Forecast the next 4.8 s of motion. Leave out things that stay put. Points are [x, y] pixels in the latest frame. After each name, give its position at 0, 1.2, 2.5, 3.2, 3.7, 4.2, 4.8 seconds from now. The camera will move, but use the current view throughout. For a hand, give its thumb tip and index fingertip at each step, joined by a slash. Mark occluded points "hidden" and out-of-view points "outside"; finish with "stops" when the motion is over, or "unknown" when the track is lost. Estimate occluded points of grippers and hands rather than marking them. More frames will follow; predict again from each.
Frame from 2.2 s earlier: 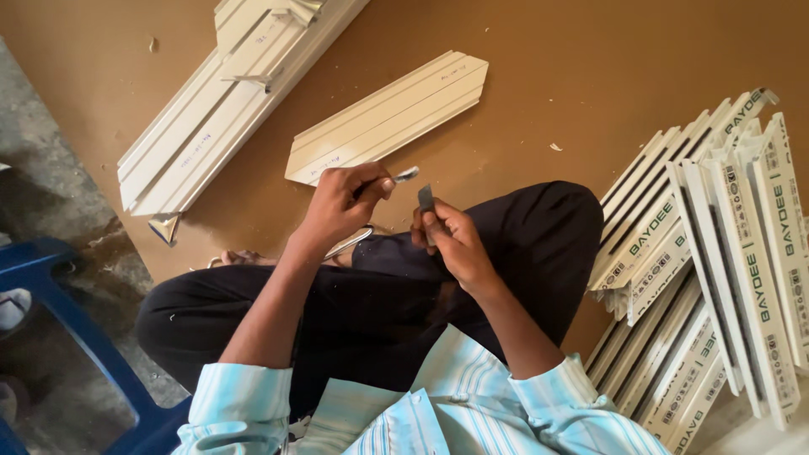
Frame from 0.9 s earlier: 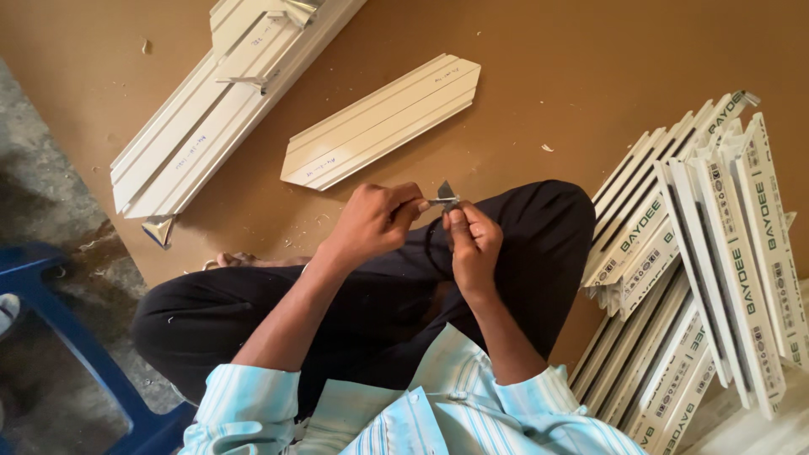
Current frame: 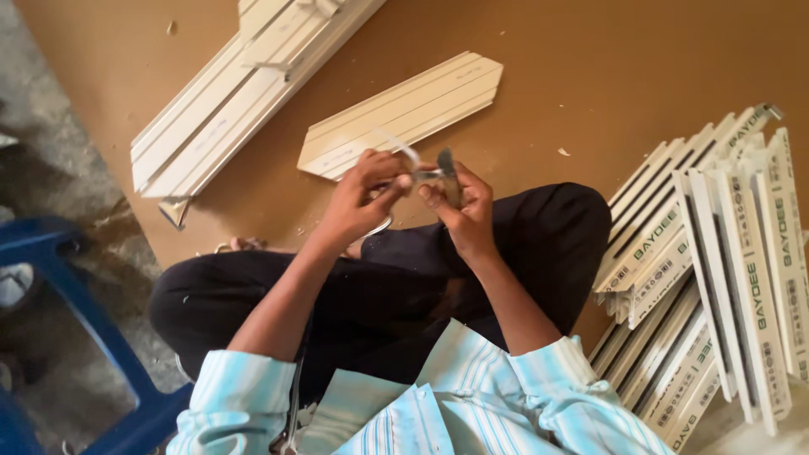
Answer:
small knife with tan handle: [450, 177] [565, 86] [602, 94] [598, 104] [493, 139] [425, 192] [424, 192]
long grey weatherstrip: [379, 226] [375, 241] [429, 179] [416, 176] [415, 173] [414, 171] [417, 182]
short black pile strip: hidden [474, 129] [505, 136] [465, 146] [438, 152] stops
left hand: [410, 184]/[402, 188] [408, 169]/[415, 181] [409, 189]/[411, 184] [398, 183]/[402, 177] [397, 178]/[398, 175] [405, 173]/[403, 169] [412, 180]/[418, 175]
right hand: [426, 189]/[427, 169] [541, 89]/[539, 102] [581, 93]/[574, 105] [570, 98]/[582, 96] [488, 141]/[484, 153] [425, 196]/[424, 207] [433, 192]/[419, 191]

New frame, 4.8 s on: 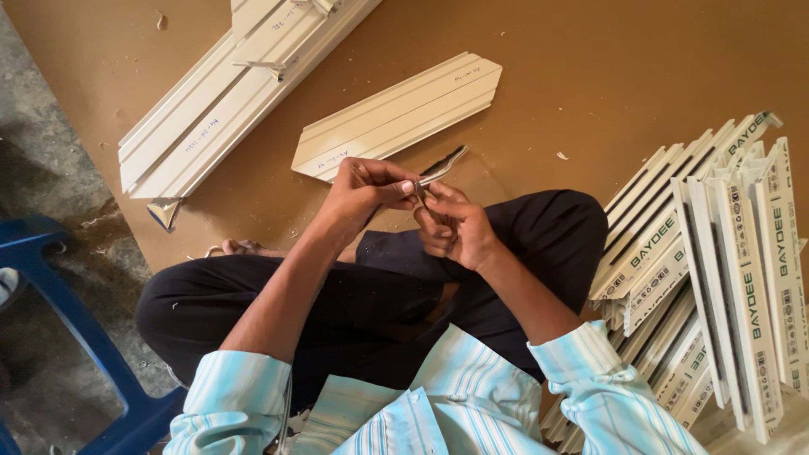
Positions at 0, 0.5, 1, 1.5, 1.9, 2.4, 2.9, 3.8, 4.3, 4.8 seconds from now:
small knife with tan handle: [421, 196] [420, 192] [418, 190] [420, 186] [420, 178] [428, 177] [425, 175] [451, 195] [448, 185] [642, 147]
long grey weatherstrip: [415, 186] [417, 184] [417, 182] [429, 185] [428, 193] [421, 209] [402, 188] [364, 290] [372, 290] [369, 298]
left hand: [409, 183]/[415, 178] [412, 182]/[415, 176] [415, 182]/[410, 160] [414, 181]/[406, 164] [410, 181]/[414, 165] [423, 195]/[420, 163] [406, 188]/[416, 166] [433, 204]/[425, 216] [435, 199]/[423, 222] [424, 198]/[405, 228]
right hand: [430, 196]/[417, 195] [427, 196]/[412, 176] [427, 196]/[413, 166] [431, 193]/[430, 180] [423, 190]/[418, 181] [432, 197]/[415, 172] [431, 185]/[426, 184] [452, 197]/[486, 187] [449, 192]/[483, 182] [627, 153]/[647, 155]

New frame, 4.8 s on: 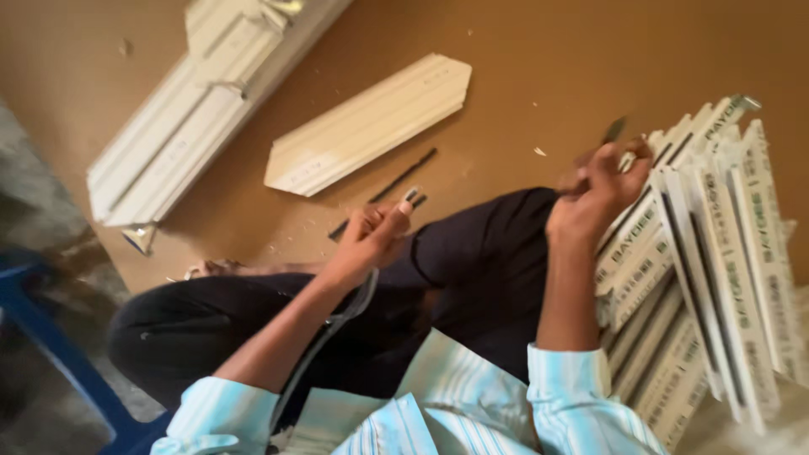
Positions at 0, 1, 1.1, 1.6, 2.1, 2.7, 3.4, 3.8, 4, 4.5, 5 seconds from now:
small knife with tan handle: [609, 139] [418, 195] [423, 188] [472, 144] [415, 158] [444, 158] [478, 157] stops
long grey weatherstrip: [348, 310] [327, 304] [327, 303] [304, 317] [287, 321] [269, 310] [246, 298] [277, 293] [293, 290] [333, 284] [340, 286]
short black pile strip: [626, 162] [398, 186] [399, 186] [399, 173] [364, 213] [368, 210] [368, 210] [368, 210] [368, 210] [370, 177] [461, 75]
left hand: [396, 205]/[381, 236] [393, 190]/[391, 214] [394, 191]/[392, 214] [353, 165]/[364, 181] [180, 304]/[215, 310] outside [254, 318]/[269, 322] [336, 213]/[342, 236] [426, 199]/[433, 201] [334, 181]/[317, 130] [332, 174]/[308, 114]
right hand: [600, 144]/[621, 144] [401, 198]/[399, 189] [398, 197]/[397, 190] [444, 144]/[449, 152] [406, 167]/[417, 155] [472, 134]/[483, 122] [430, 144]/[435, 123] [370, 201]/[355, 179] [356, 227]/[337, 196] [392, 188]/[389, 178] [458, 82]/[447, 78]

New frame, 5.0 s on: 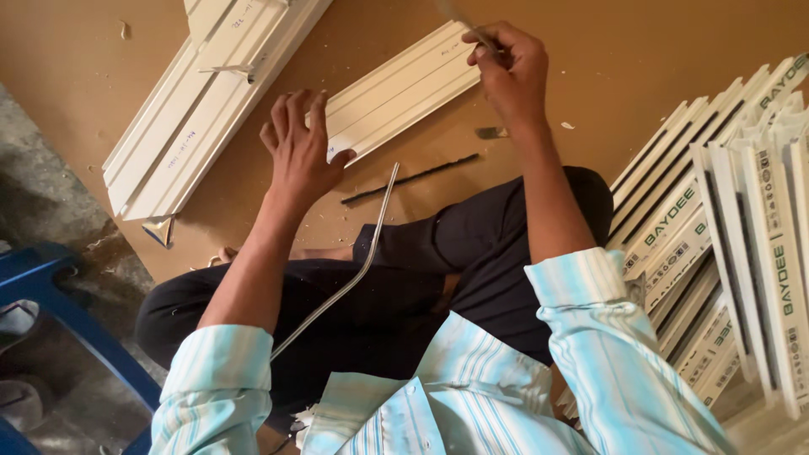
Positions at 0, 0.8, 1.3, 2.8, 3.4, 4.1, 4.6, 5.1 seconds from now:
short white mitred PVC profile: [379, 99] [374, 111] [346, 135] stops
short black pile strip: [487, 44] [490, 52] [483, 95] [466, 98] [501, 97] [491, 81] [491, 83] [481, 84]
left hand: [346, 153]/[318, 91] [329, 185]/[308, 109] [296, 192]/[290, 121] [361, 136]/[348, 137] [346, 173]/[333, 127] [345, 181]/[329, 108] stops
right hand: [480, 48]/[467, 45] [495, 49]/[491, 43] [457, 91]/[450, 84] [431, 82]/[424, 71] [474, 77]/[472, 69] [473, 67]/[464, 67] [478, 69]/[467, 70] [464, 77]/[453, 73]

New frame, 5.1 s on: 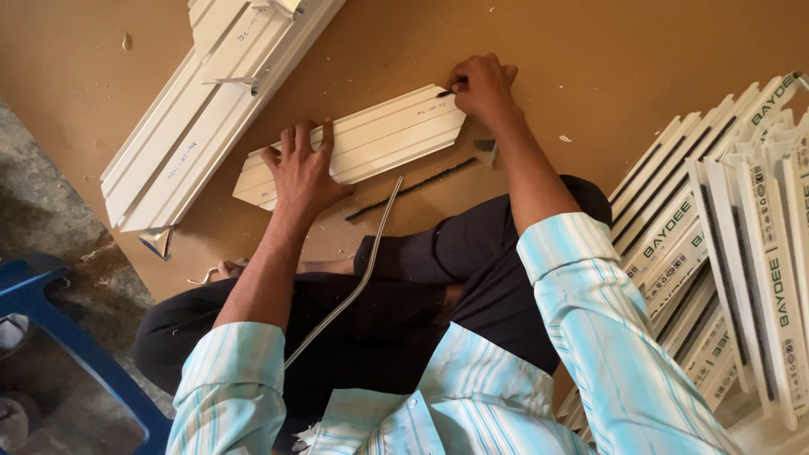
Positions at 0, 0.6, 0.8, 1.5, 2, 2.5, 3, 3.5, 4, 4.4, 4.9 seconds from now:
long grey weatherstrip: [362, 284] [362, 284] [362, 284] [362, 284] [362, 284] [362, 284] [362, 284] [362, 284] [365, 273] [350, 276] [397, 315]
short black pile strip: [412, 187] [412, 187] [412, 187] [412, 187] [412, 187] [412, 187] [412, 187] [412, 187] [413, 177] [400, 178] [408, 168]
short black pile strip: [478, 99] [474, 94] [447, 94] [406, 95] [389, 96] [360, 110] [356, 112] stops
left hand: [345, 193]/[327, 122] [346, 192]/[326, 122] [350, 193]/[328, 122] [349, 178]/[320, 117] [355, 181]/[316, 112] [337, 175]/[318, 116] [343, 173]/[318, 114] [354, 179]/[317, 111] stops
right hand: [461, 91]/[450, 88] [449, 94]/[455, 70] [436, 98]/[456, 28] [357, 140]/[346, 103] [387, 143]/[380, 95] [366, 170]/[348, 121] [372, 162]/[344, 115] [405, 183]/[427, 189] [395, 182]/[404, 152] [432, 137]/[438, 123] [469, 212]/[474, 195]

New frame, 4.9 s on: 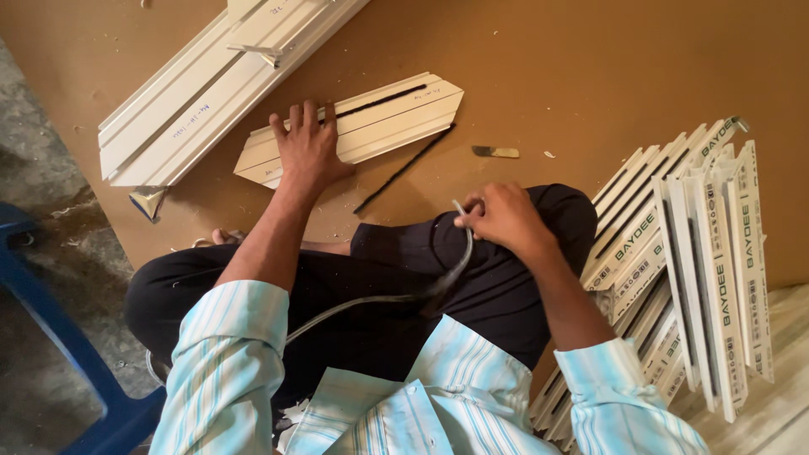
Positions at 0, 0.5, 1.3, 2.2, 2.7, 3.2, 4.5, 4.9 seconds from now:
short black pile strip: [404, 168] [404, 168] [408, 168] [444, 179] [488, 147] [500, 143] [510, 133] [511, 128]
left hand: [351, 174]/[326, 102] [354, 173]/[328, 103] [351, 173]/[329, 103] [340, 118]/[301, 55] [324, 131]/[285, 127] [313, 128]/[280, 131] [333, 144]/[301, 141] [334, 144]/[300, 138]
right hand: [461, 212]/[466, 197] [442, 139]/[459, 148] [456, 130]/[464, 125] [460, 129]/[468, 121] [497, 109]/[492, 97] [496, 91]/[485, 106] [473, 119]/[473, 117] [470, 115]/[466, 114]

